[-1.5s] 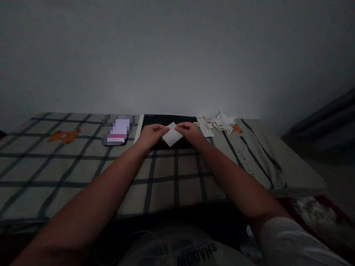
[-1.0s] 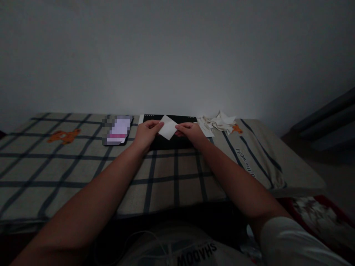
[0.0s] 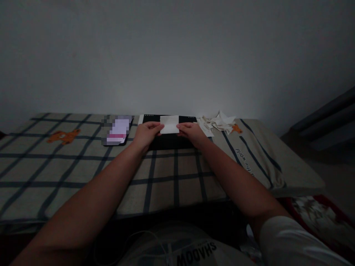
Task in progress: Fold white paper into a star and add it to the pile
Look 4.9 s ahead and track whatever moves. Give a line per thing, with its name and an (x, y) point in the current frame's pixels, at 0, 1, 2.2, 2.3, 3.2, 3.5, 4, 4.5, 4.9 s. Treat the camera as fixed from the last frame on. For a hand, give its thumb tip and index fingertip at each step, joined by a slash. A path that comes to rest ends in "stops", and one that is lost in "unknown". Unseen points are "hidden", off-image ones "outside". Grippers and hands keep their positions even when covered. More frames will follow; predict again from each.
white paper sheet: (170, 125) (169, 123) (169, 132) (169, 134) (172, 120) (169, 121) (169, 121) (170, 124) (171, 126)
left hand: (165, 126)/(163, 125) (165, 124)/(162, 124) (165, 125)/(164, 125) (165, 125)/(164, 125) (170, 129)/(168, 131) (168, 127)/(166, 128) (169, 128)/(167, 129) (170, 131)/(167, 134) (169, 130)/(166, 134)
right hand: (176, 126)/(176, 127) (176, 127)/(176, 128) (177, 126)/(177, 126) (177, 126)/(177, 126) (177, 124)/(181, 124) (175, 127)/(176, 128) (174, 129)/(176, 130) (178, 127)/(175, 117) (179, 127)/(177, 121)

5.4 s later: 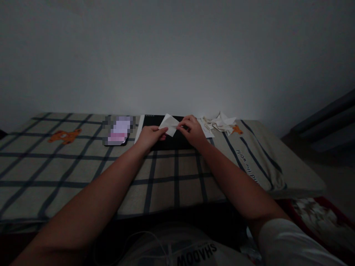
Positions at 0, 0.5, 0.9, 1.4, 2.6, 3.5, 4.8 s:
right hand: (178, 127)/(178, 128) (179, 128)/(178, 129) (178, 128)/(181, 130) (178, 127)/(181, 130) (175, 129)/(174, 129) (173, 133)/(171, 133) (170, 137)/(167, 134)

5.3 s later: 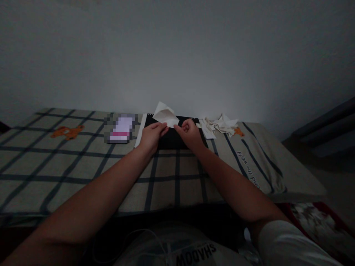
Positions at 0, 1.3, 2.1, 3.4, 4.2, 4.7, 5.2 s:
white paper sheet: (166, 115) (170, 121) (170, 118) (175, 131) stops
left hand: (168, 124)/(166, 126) (173, 128)/(172, 131) (170, 126)/(169, 130) (171, 130)/(173, 133) (172, 132)/(175, 132) (171, 131)/(173, 134) (171, 131)/(172, 134)
right hand: (175, 126)/(181, 128) (177, 123)/(178, 131) (178, 125)/(178, 130) (178, 133)/(177, 127) (177, 132)/(175, 131) (177, 134)/(173, 131) (181, 133)/(176, 131)

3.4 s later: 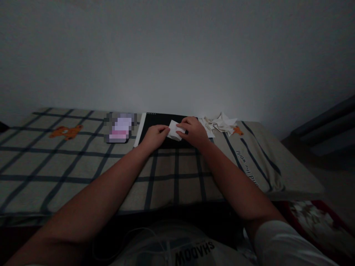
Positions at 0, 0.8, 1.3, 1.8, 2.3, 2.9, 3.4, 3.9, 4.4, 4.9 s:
white paper sheet: (175, 131) (174, 132) (173, 132) (174, 133) (175, 137) (173, 136) (173, 138) (175, 139) (176, 141) (176, 142)
left hand: (170, 130)/(173, 132) (171, 132)/(175, 132) (171, 130)/(172, 133) (170, 130)/(172, 133) (172, 132)/(174, 133) (173, 135)/(176, 132) (173, 136)/(177, 132) (172, 138)/(178, 134) (173, 140)/(177, 137) (174, 138)/(176, 139)
right hand: (177, 132)/(176, 126) (176, 131)/(174, 131) (177, 133)/(173, 130) (181, 132)/(176, 131) (179, 133)/(177, 134) (178, 135)/(176, 136) (178, 133)/(178, 135) (178, 131)/(177, 132) stops

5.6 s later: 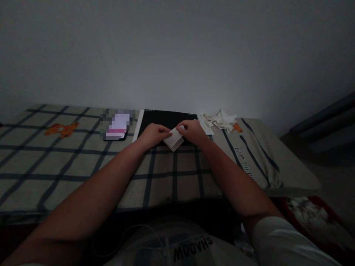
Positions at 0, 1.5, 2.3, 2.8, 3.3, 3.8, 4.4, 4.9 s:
white paper sheet: (174, 139) (175, 138) (169, 120) (172, 123) (172, 123) (175, 129) (177, 134) (179, 136)
left hand: (172, 135)/(171, 134) (172, 133)/(172, 135) (163, 121)/(160, 114) (169, 125)/(165, 114) (172, 126)/(170, 121) (175, 129)/(172, 128) (171, 127)/(171, 126) (173, 128)/(172, 129)
right hand: (178, 128)/(176, 129) (180, 132)/(174, 126) (176, 122)/(178, 121) (173, 128)/(175, 131) (171, 130)/(172, 133) (175, 122)/(176, 123) (173, 128)/(173, 129) (173, 130)/(174, 131)

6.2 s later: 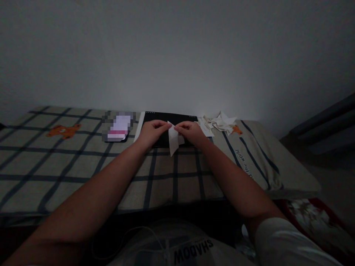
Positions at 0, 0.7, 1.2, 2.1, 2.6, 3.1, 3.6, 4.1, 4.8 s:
white paper sheet: (174, 138) (175, 139) (175, 140) (173, 134) (173, 134) (176, 132) (175, 128) (174, 126) (174, 123)
left hand: (172, 124)/(170, 125) (174, 134)/(172, 136) (174, 134)/(171, 135) (171, 128)/(170, 129) (172, 129)/(171, 130) (174, 133)/(172, 132) (173, 130)/(171, 130) stops
right hand: (175, 128)/(175, 131) (175, 128)/(176, 130) (176, 126)/(175, 128) (177, 127)/(177, 128) (178, 127)/(177, 129) (179, 125)/(179, 125) (177, 126)/(177, 129) (176, 127)/(178, 131) (176, 129)/(177, 132)

